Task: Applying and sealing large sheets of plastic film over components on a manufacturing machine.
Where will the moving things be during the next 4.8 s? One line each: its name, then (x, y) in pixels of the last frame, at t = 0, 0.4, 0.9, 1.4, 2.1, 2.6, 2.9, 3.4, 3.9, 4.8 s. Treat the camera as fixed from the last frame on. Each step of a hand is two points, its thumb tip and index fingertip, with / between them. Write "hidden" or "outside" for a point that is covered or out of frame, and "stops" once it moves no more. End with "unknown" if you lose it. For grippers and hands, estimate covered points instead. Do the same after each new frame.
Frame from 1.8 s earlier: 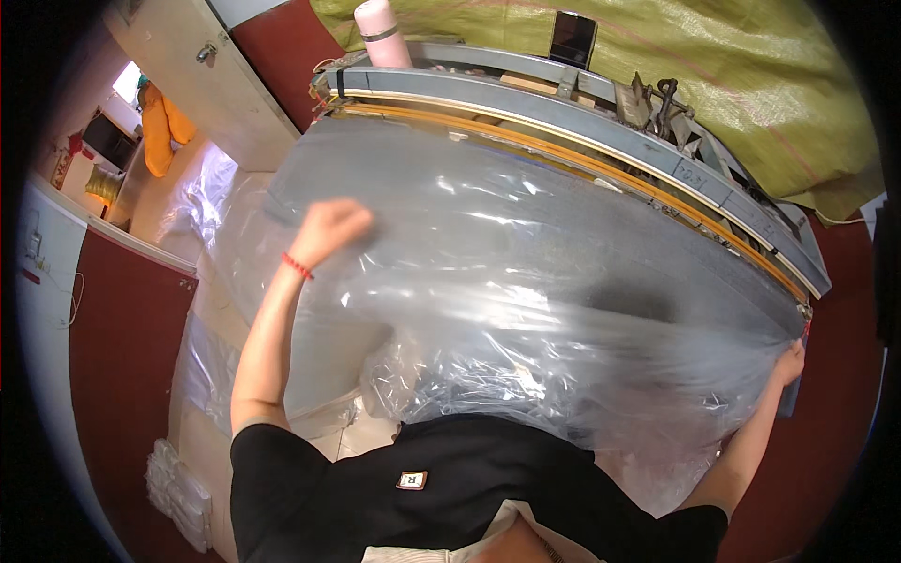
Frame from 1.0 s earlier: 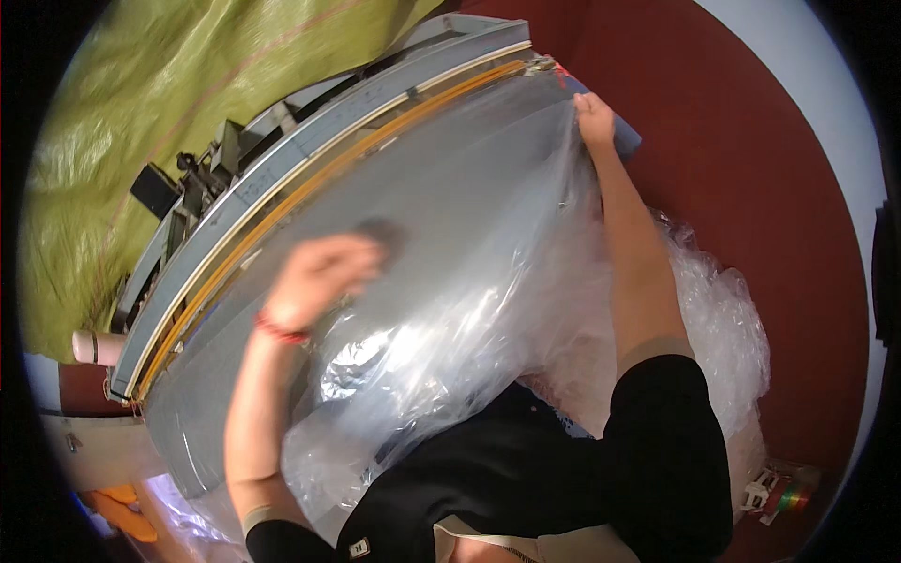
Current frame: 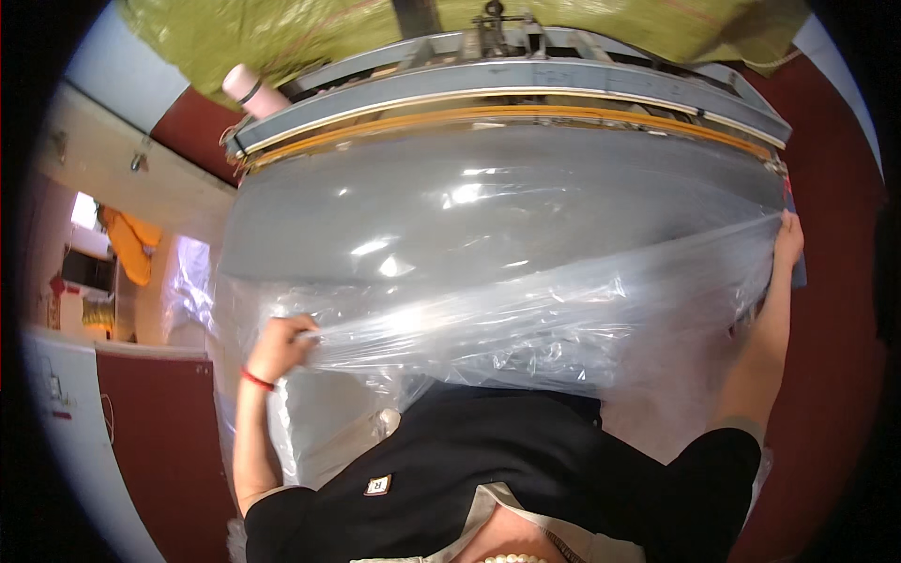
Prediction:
large clear plastic film sheet: (514, 303) (452, 276) (472, 277) (471, 279) (491, 282) (522, 247) (536, 242) (504, 245) (450, 268) (527, 290)
left hand: (309, 340)/(313, 327) (242, 242)/(239, 208) (337, 223)/(328, 192) (343, 229)/(338, 204) (348, 180)/(341, 175) (292, 154)/(295, 160) (295, 145)/(296, 152) (297, 153)/(297, 152) (265, 218)/(251, 211) (419, 219)/(415, 217)
right hand: (789, 213)/(788, 215) (793, 217)/(793, 219) (794, 217)/(793, 222) (792, 214)/(791, 219) (830, 254)/(827, 247) (755, 154)/(752, 158) (754, 148)/(756, 155) (748, 123)/(757, 125) (515, 153)/(523, 156) (752, 204)/(751, 205)

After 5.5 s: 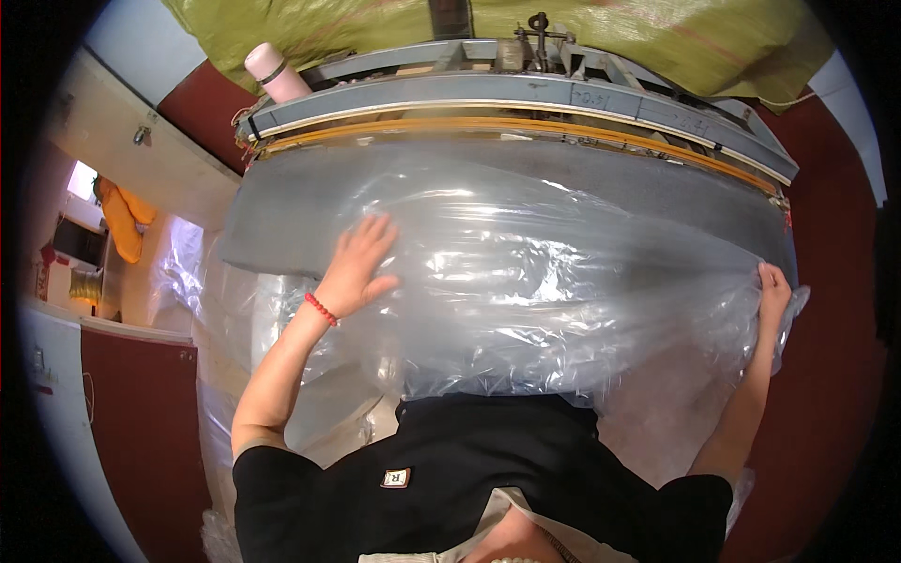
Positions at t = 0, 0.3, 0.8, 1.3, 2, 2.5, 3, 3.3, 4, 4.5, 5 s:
large clear plastic film sheet: (521, 296) (512, 289) (524, 279) (531, 258) (527, 268) (507, 308) (484, 296) (427, 305) (416, 267) (377, 296) (331, 315)
left hand: (394, 274)/(390, 226) (397, 196)/(391, 176) (386, 148)/(378, 151) (333, 131)/(333, 138) (324, 153)/(334, 165) (421, 187)/(435, 163) (383, 343)/(391, 342) (205, 256)/(205, 249) (265, 181)/(252, 176) (261, 308)/(261, 304) (180, 332)/(181, 331)
right hand: (762, 266)/(763, 266) (766, 268)/(766, 267) (771, 249)/(769, 248) (728, 168)/(730, 175) (754, 217)/(748, 234) (669, 182)/(669, 168) (584, 100)/(575, 98) (769, 196)/(766, 190) (787, 248)/(792, 256) (783, 203)/(791, 202) (561, 96)/(561, 90)

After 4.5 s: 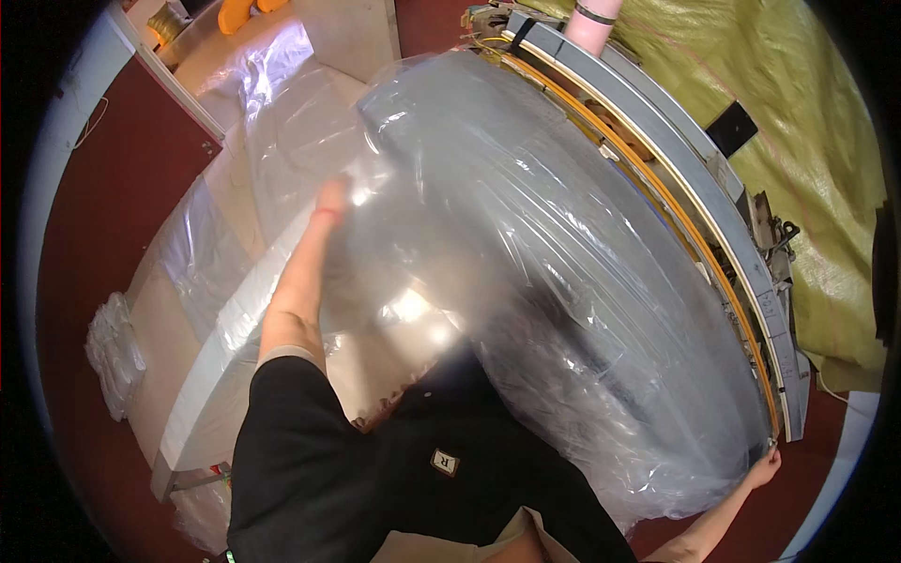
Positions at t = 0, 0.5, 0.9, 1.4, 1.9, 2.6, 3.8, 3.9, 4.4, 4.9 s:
large clear plastic film sheet: (493, 274) (456, 267) (385, 365) (446, 293) (486, 250) (666, 427) (654, 443) (653, 443) (627, 401) (577, 357)
left hand: (351, 174)/(352, 170) (265, 140)/(266, 140) (394, 228)/(391, 238) (314, 198)/(331, 183) (283, 352)/(293, 329) (738, 383)/(740, 368) (662, 341)/(659, 334) (659, 340)/(656, 332) (410, 118)/(406, 121) (419, 202)/(413, 165)
right hand: (776, 455)/(779, 459) (769, 296)/(770, 290) (400, 329)/(384, 240) (767, 253)/(770, 235) (741, 316)/(741, 290) (723, 432)/(731, 421) (744, 480)/(740, 488) stops

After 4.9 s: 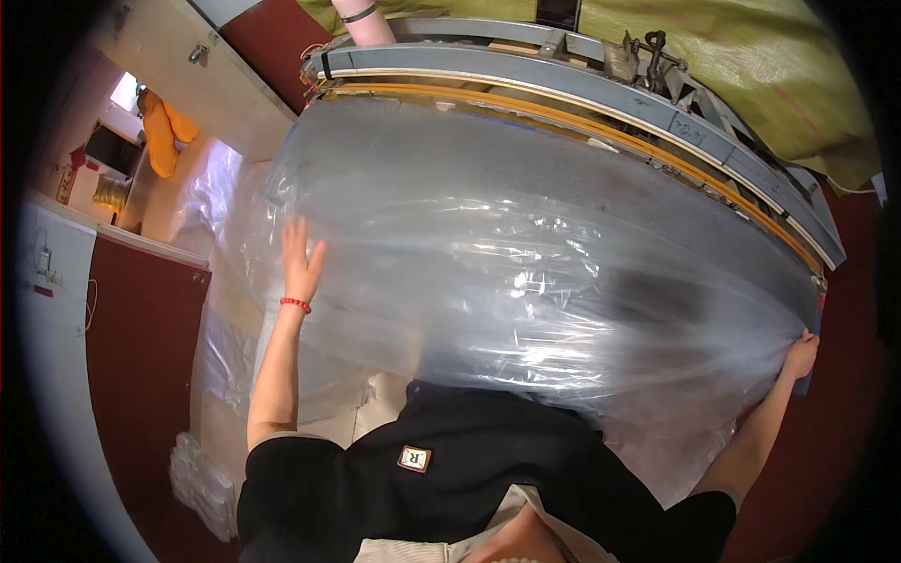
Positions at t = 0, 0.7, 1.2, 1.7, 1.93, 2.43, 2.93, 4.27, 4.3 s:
large clear plastic film sheet: (514, 296) (525, 307) (574, 309) (600, 269) (608, 257) (615, 260) (599, 259) (526, 291) (524, 291)
left hand: (323, 243)/(304, 218) (409, 218)/(405, 194) (401, 141)/(405, 141) (387, 92)/(388, 99) (383, 86)/(383, 95) (379, 84)/(381, 94) (391, 96)/(389, 96) (415, 171)/(406, 150) (411, 165)/(402, 144)
right hand: (807, 328)/(807, 338) (814, 336)/(813, 342) (844, 342)/(837, 339) (811, 265)/(810, 272) (808, 250)/(807, 255) (816, 270)/(819, 274) (824, 235)/(827, 241) (784, 314)/(782, 321) (784, 314)/(782, 321)

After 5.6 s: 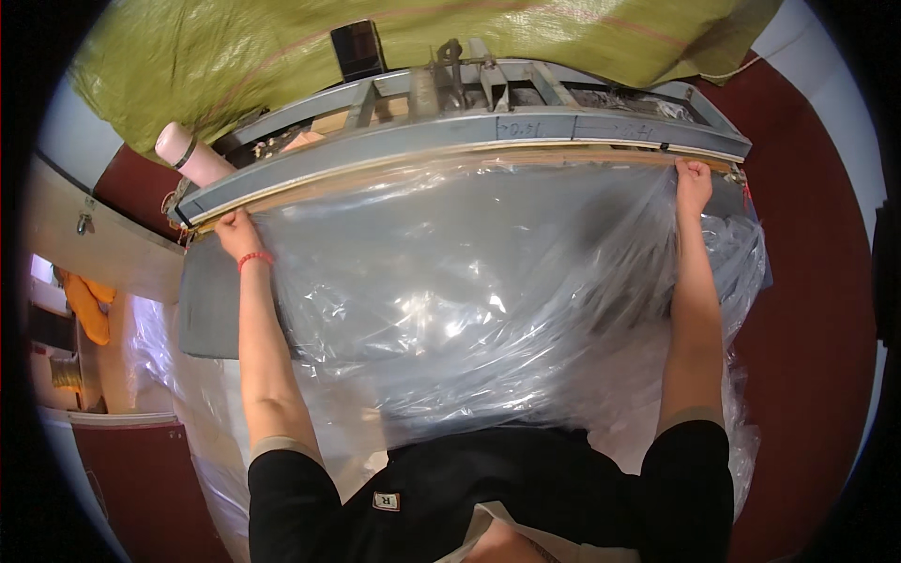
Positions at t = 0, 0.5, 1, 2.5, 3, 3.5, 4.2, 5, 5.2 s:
large clear plastic film sheet: (479, 303) (480, 318) (530, 317) (379, 432) (368, 442) (476, 389) (462, 334) (530, 320) (557, 336)
left hand: (235, 209)/(235, 214) (238, 215)/(239, 216) (415, 427)/(416, 412) (292, 315)/(277, 311) (279, 349)/(260, 327) (299, 439)/(307, 432) (216, 270)/(198, 257) (660, 389)/(665, 355) (675, 422)/(673, 396)
right hand: (683, 157)/(687, 164) (704, 160)/(709, 160) (752, 269)/(751, 271) (325, 317)/(311, 292) (309, 288)/(311, 284) (780, 287)/(776, 286) (759, 236)/(762, 240) (748, 232)/(750, 241) (744, 228)/(748, 236)

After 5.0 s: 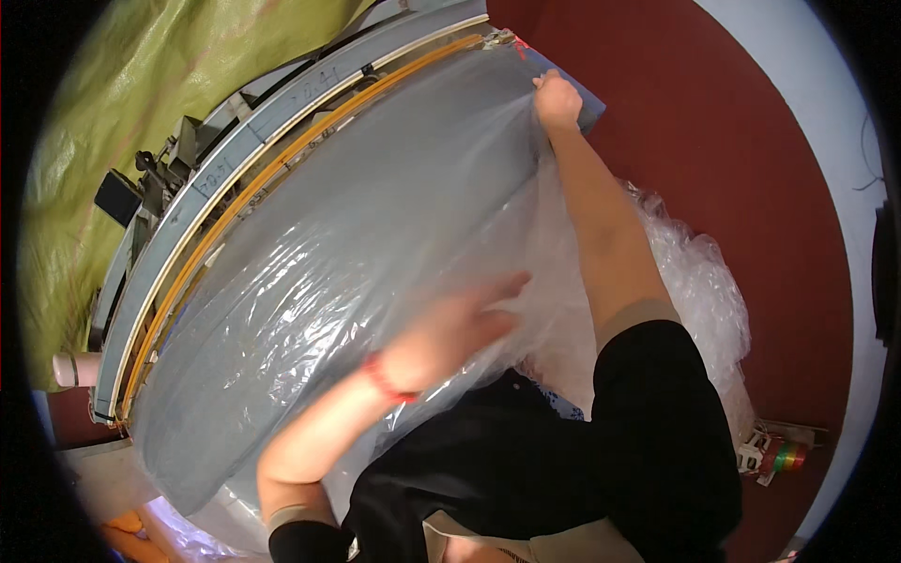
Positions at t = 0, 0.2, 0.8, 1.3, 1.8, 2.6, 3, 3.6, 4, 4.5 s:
large clear plastic film sheet: (387, 303) (397, 309) (328, 435) (352, 335) (317, 365) (327, 344) (322, 320) (313, 301) (316, 315) (258, 422)
left hand: (486, 310)/(483, 266) (561, 317)/(551, 287) outside/(155, 549) (182, 462)/(163, 421) (197, 395)/(174, 379) (161, 352)/(157, 354) (135, 385)/(141, 385) (131, 392)/(136, 392) (130, 390)/(133, 389) (147, 449)/(142, 445)
right hand: (544, 79)/(555, 85) (537, 79)/(549, 83) (546, 78)/(558, 78) (559, 75)/(571, 78) (552, 72)/(564, 77) (626, 81)/(619, 87) (491, 47)/(495, 49) (476, 36)/(479, 43) (475, 37)/(473, 47) (216, 149)/(208, 125)

